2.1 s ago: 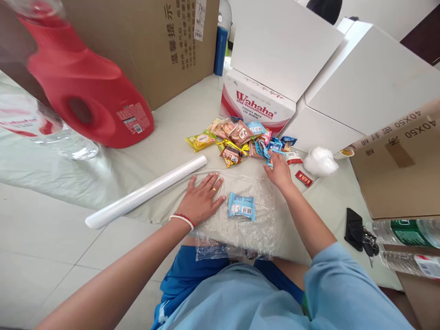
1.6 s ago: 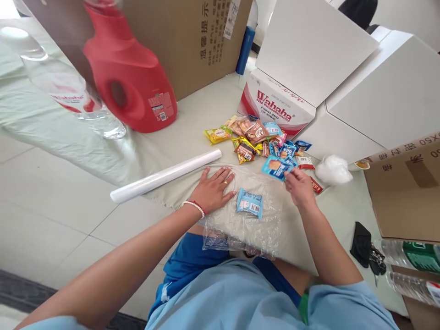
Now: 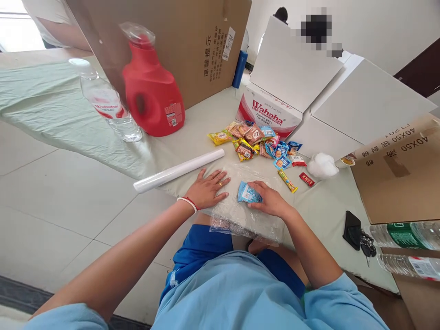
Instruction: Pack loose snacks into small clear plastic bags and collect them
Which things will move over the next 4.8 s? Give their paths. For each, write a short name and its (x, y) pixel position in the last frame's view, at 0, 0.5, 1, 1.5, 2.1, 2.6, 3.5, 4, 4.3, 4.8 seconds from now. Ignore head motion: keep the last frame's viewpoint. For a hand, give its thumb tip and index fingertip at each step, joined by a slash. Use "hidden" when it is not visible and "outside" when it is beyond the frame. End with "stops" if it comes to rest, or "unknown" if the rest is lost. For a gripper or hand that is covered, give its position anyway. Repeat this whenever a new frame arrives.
clear plastic sheet: (246, 207) (246, 207) (248, 202) (251, 190) (253, 186) (252, 192) (252, 196) (261, 199) (256, 196) (249, 190)
left hand: (227, 194)/(230, 181) (226, 194)/(231, 181) (209, 218)/(233, 207) (228, 189)/(224, 192) (245, 192)/(253, 191) (252, 195)/(254, 194) (241, 173)/(236, 170) (257, 189)/(255, 193) (256, 206)/(261, 198) (254, 208)/(259, 200)
right hand: (248, 206)/(246, 184) (249, 203)/(244, 185) (264, 228)/(263, 200) (278, 208)/(275, 210) (264, 178)/(262, 170) (257, 179)/(255, 179) (249, 206)/(237, 202) (250, 208)/(241, 204) (270, 199)/(271, 194) (261, 187)/(259, 188)

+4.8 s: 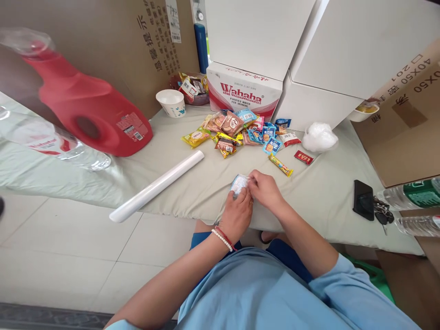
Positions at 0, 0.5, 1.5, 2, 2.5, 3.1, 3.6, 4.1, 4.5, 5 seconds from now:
light blue snack packet: (239, 184) (239, 186) (290, 177) (289, 179) (287, 181) (286, 176) (288, 174) stops
white paper cup: (171, 103) (171, 103) (171, 103) (163, 110) (157, 125) stops
pink translucent bowl: (195, 94) (195, 94) (195, 94) (195, 94) (193, 96) (203, 118) (204, 121) (214, 127) (274, 100) (271, 98)
bunch of assorted snack packets: (193, 86) (193, 86) (193, 86) (193, 86) (192, 89) (206, 111) (204, 114) (211, 120) (260, 97) (263, 133)
left hand: (247, 205)/(253, 194) (238, 189)/(235, 188) (186, 121)/(182, 113) (172, 113)/(165, 105) (203, 108)/(199, 102) (207, 134)/(209, 117) (203, 137)/(200, 131) (208, 132)/(206, 132) (247, 106)/(245, 110) (237, 123)/(241, 125)
right hand: (250, 181)/(249, 183) (245, 179)/(242, 180) (292, 179)/(297, 173) unknown

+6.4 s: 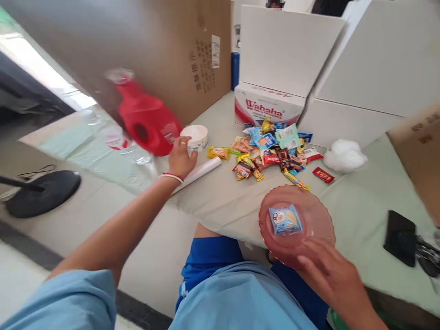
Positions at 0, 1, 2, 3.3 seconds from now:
light blue snack packet: (285, 219) (403, 183) (380, 175) (380, 175)
white paper cup: (195, 138) hidden (272, 210) (386, 146)
pink translucent bowl: (296, 225) (416, 186) (388, 174) (388, 174)
wad of white plastic: (195, 134) hidden (274, 208) (332, 154)
right hand: (304, 257)/(301, 244) (407, 212)/(403, 209) (271, 218)/(266, 206) (338, 161)/(334, 145)

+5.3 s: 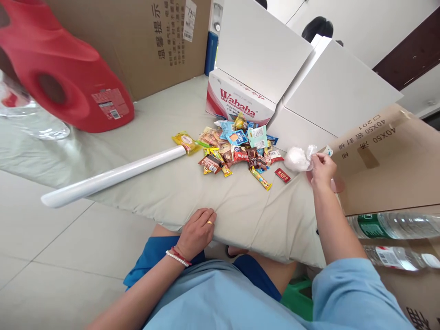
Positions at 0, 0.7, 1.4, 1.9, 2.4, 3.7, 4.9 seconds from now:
clear plastic bag: (311, 154) (235, 236) (238, 237) (241, 239) (246, 241) (228, 240) (233, 213)
left hand: (210, 221)/(220, 216) (231, 235)/(227, 234) (233, 239)/(234, 241) (232, 237)/(231, 232) (236, 233)/(231, 235) (198, 215)/(199, 238) (204, 199)/(190, 212)
right hand: (311, 155)/(308, 155) (246, 234)/(247, 236) (248, 239)/(243, 231) (256, 245)/(246, 251) (263, 237)/(261, 247) (252, 219)/(254, 220) (267, 227)/(264, 225)

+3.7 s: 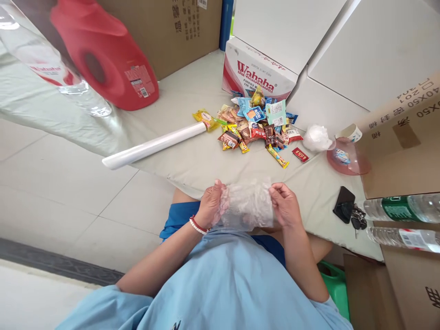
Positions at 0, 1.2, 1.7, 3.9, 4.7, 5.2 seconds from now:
clear plastic bag: (247, 204) (249, 184) (257, 189) (278, 188) (258, 180) (258, 189)
left hand: (220, 178)/(221, 200) (224, 169)/(212, 179) (247, 183)/(254, 181) (271, 173)/(260, 177) (241, 179)/(243, 175) (238, 186)/(245, 177)
right hand: (269, 188)/(269, 190) (282, 198)/(279, 196) (273, 182)/(271, 169) unknown

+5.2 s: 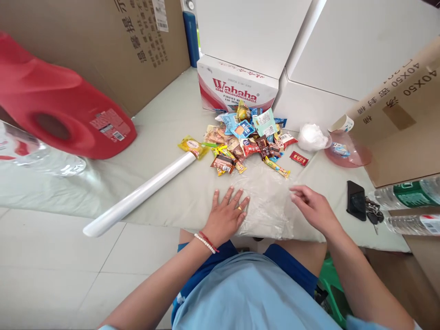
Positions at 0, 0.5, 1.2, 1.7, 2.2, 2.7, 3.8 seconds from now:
brown and orange snack packet: (223, 163) (231, 163) (259, 200) (259, 200) (262, 201) (260, 199) (269, 201)
dark brown snack packet: (274, 151) (274, 151) (271, 150) (255, 194) (263, 195) (261, 193) (268, 195)
left hand: (245, 213)/(250, 199) (247, 213)/(250, 198) (247, 213)/(250, 197) (246, 212)/(249, 197) (246, 212)/(250, 197) (246, 211)/(249, 197) (232, 223)/(237, 220)
right hand: (288, 198)/(285, 194) (235, 171)/(231, 157) (273, 154)/(275, 143) (262, 204)/(255, 190) (263, 202)/(260, 190) (261, 200)/(261, 189) (287, 233)/(278, 230)

